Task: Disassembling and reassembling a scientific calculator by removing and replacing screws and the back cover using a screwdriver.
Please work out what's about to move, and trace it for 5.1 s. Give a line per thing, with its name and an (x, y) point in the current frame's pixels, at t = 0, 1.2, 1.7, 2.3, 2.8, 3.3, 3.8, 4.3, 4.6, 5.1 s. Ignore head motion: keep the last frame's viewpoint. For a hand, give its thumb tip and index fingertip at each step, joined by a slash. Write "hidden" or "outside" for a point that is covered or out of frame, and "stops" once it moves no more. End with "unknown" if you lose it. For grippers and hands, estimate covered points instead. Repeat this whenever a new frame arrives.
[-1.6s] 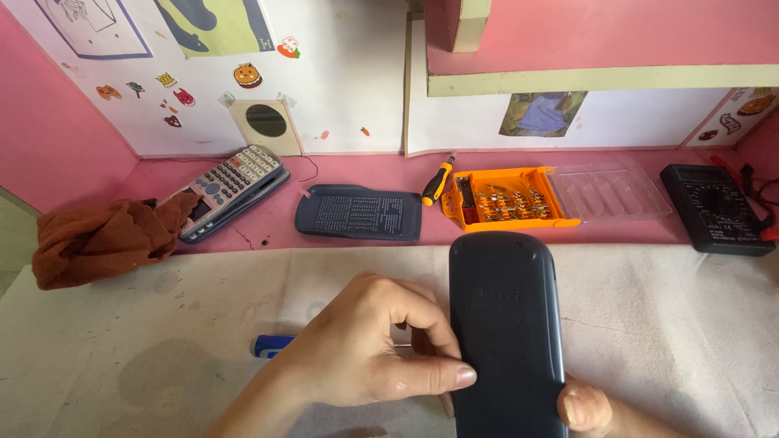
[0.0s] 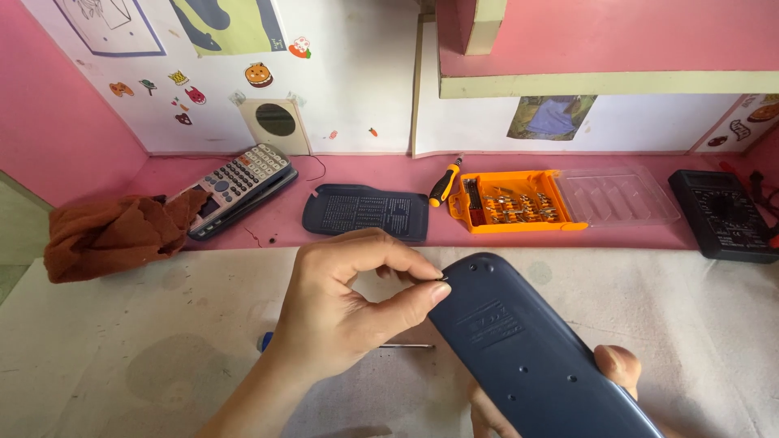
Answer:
grey and navy scientific calculator: hidden (477, 348) (476, 310) (464, 316) (474, 321) (474, 321) (474, 321) (461, 317) (464, 318) (468, 327)
small metal screwdriver bit: hidden hidden hidden hidden hidden (522, 271) (508, 324) (462, 275) hidden hidden
left hand: (443, 287)/(437, 280) (418, 259)/(413, 267) (394, 233)/(388, 239) (460, 204)/(475, 216) (487, 192)/(498, 197) (504, 275)/(509, 266) (503, 324)/(517, 308) (454, 271)/(464, 267) (466, 285)/(458, 283) (459, 270)/(470, 264)

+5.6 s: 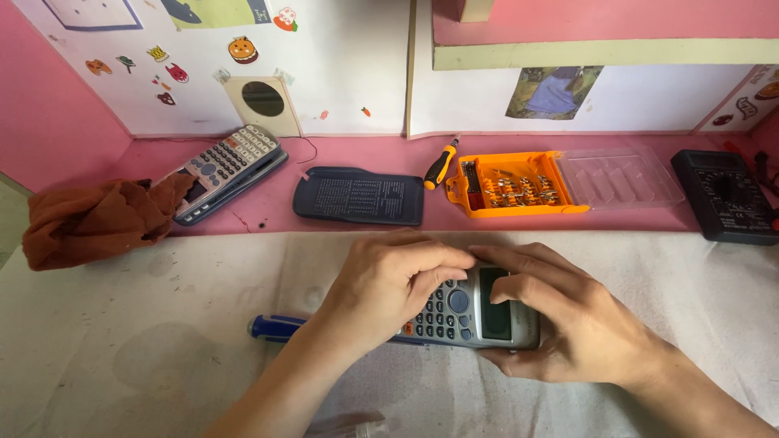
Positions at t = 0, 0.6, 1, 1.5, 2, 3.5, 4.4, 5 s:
grey and navy scientific calculator: (450, 308) (449, 304) (448, 307) (446, 308) (466, 251) (462, 284) (452, 283) (452, 283)
small metal screwdriver bit: hidden hidden hidden (465, 261) hidden hidden (504, 313) (487, 294)
left hand: (460, 268)/(473, 259) (449, 258)/(459, 256) (451, 265)/(461, 266) (445, 258)/(448, 259) (417, 218)/(422, 223) (396, 205)/(413, 235) (485, 300)/(475, 303) (488, 275)/(441, 293)
right hand: (481, 345)/(498, 303) (477, 353)/(467, 341) (477, 354)/(464, 342) (473, 357)/(459, 343) (517, 275)/(557, 167) (484, 302)/(476, 232) (466, 369)/(461, 362) (477, 363)/(487, 361)

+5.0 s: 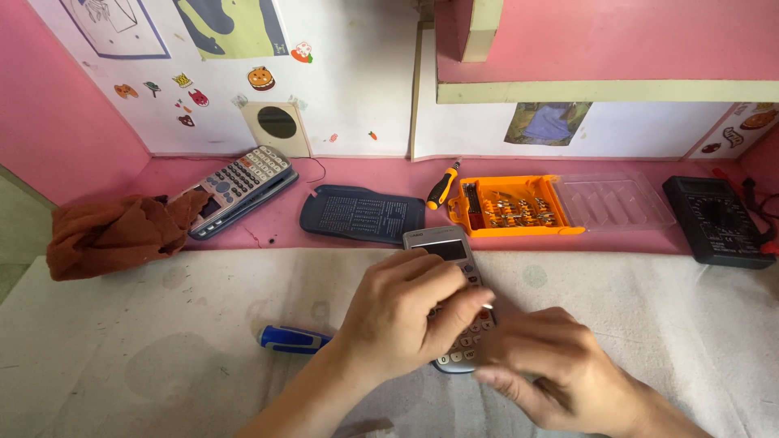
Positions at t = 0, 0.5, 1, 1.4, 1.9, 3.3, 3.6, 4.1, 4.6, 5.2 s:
grey and navy scientific calculator: (450, 296) (450, 296) (450, 296) (450, 296) (450, 296) (450, 296) (450, 296) (478, 340) (475, 348) (483, 338)
blue-handled screwdriver: (320, 343) (320, 343) (320, 343) (320, 343) (320, 343) (320, 343) (320, 343) (320, 343) (320, 343) (359, 298)
left hand: (487, 288)/(444, 304) (477, 300)/(482, 294) (485, 306)/(472, 304) (432, 278)/(425, 286) (416, 287)/(411, 290) (406, 295)/(399, 296) (404, 295)/(402, 295) (427, 340)/(432, 268) (415, 315)/(424, 272) (373, 330)/(376, 329)
right hand: (477, 372)/(486, 370) (500, 317)/(495, 306) (498, 310)/(495, 302) (569, 230)/(575, 221) (540, 268)/(534, 258) (462, 220)/(455, 212) (455, 223)/(446, 220) (470, 235)/(456, 238) (446, 228)/(441, 227) (559, 323)/(550, 278)

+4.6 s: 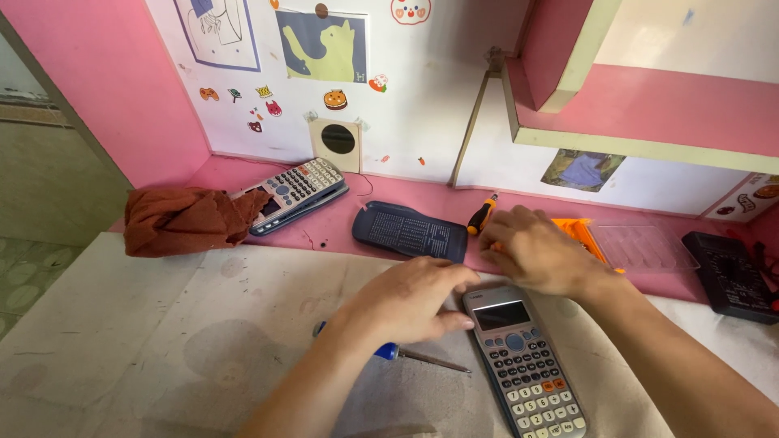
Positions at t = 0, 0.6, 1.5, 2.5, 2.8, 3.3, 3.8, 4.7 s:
grey and navy scientific calculator: (522, 363) (537, 352) (537, 352) (570, 354) (554, 362) (539, 355) (535, 359) (533, 362)
blue-handled screwdriver: (389, 352) (421, 318) (476, 258) (471, 310) (462, 293) (453, 285) stops
left hand: (467, 327)/(474, 289) (427, 336)/(428, 336) (490, 263)/(513, 234) (530, 337)/(538, 275) (532, 323)/(515, 303) (519, 304)/(499, 309) (515, 306)/(501, 306) (509, 303)/(492, 310)
right hand: (490, 252)/(485, 252) (612, 344)/(602, 304) (601, 342)/(582, 330) (589, 278)/(571, 293) (580, 298)/(577, 321) (561, 347)/(557, 327) (557, 358)/(553, 345) (538, 357)/(534, 340)

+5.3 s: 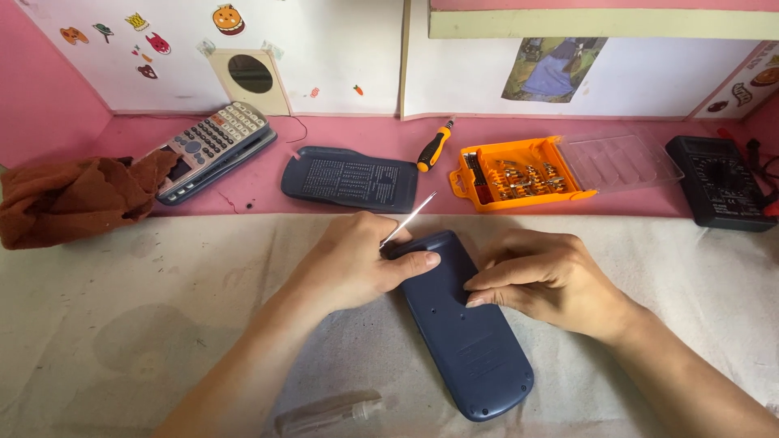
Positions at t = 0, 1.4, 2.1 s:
grey and navy scientific calculator: (463, 322) (471, 331) (474, 337)
blue-handled screwdriver: (382, 246) (430, 232) (505, 192)
left hand: (431, 254)/(410, 257) (415, 199)/(484, 223) (543, 221)/(545, 93)
right hand: (474, 297)/(470, 292) (504, 253)/(488, 237) (491, 321)/(473, 283)

